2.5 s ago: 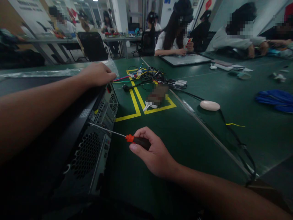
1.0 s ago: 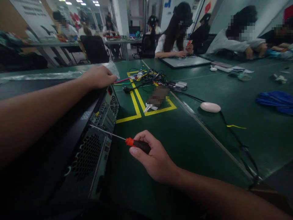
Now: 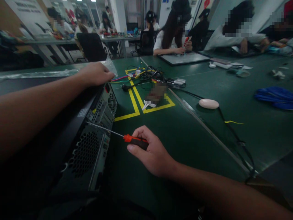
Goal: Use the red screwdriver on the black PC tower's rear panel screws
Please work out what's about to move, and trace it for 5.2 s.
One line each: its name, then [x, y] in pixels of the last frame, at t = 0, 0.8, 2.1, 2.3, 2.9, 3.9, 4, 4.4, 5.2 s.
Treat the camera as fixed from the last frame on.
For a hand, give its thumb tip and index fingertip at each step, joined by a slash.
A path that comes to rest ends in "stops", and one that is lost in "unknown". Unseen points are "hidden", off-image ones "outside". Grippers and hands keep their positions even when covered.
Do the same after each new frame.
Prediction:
right hand: [129, 148]/[134, 143] [128, 147]/[133, 143] [128, 149]/[134, 142] [129, 146]/[135, 142] [130, 145]/[134, 142] [130, 145]/[134, 142] [130, 143]/[134, 141] [130, 141]/[133, 138] [128, 149]/[135, 143]

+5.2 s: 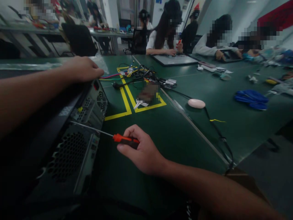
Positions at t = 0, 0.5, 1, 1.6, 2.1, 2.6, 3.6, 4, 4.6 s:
right hand: [117, 148]/[125, 141] [118, 145]/[125, 142] [118, 146]/[124, 142] [118, 144]/[122, 142] [116, 148]/[123, 140] [118, 147]/[124, 142] [117, 146]/[123, 142] [117, 147]/[122, 143] [118, 142]/[118, 151]

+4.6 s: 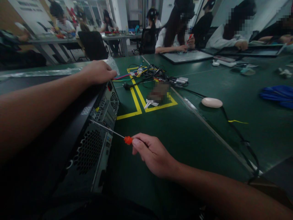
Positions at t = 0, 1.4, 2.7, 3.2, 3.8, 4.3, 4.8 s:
red and black screwdriver: [128, 141] [130, 138] [130, 137] [131, 135] [131, 135] [131, 137] [130, 139]
right hand: [132, 141]/[132, 150] [131, 147]/[134, 142] [131, 146]/[134, 142] [133, 141]/[133, 138] [134, 146]/[137, 134] [134, 142]/[137, 144] [134, 151]/[138, 143]

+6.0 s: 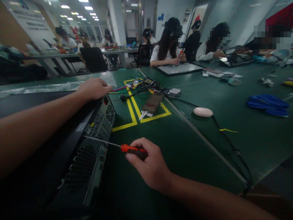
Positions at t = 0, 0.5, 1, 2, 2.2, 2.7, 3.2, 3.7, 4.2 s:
right hand: [128, 155]/[129, 152] [127, 153]/[126, 154] [127, 157]/[130, 153] [127, 154]/[129, 154] [128, 150]/[126, 153] [127, 158]/[131, 154] [126, 157]/[131, 154] [126, 158]/[131, 154] [123, 163]/[129, 153]

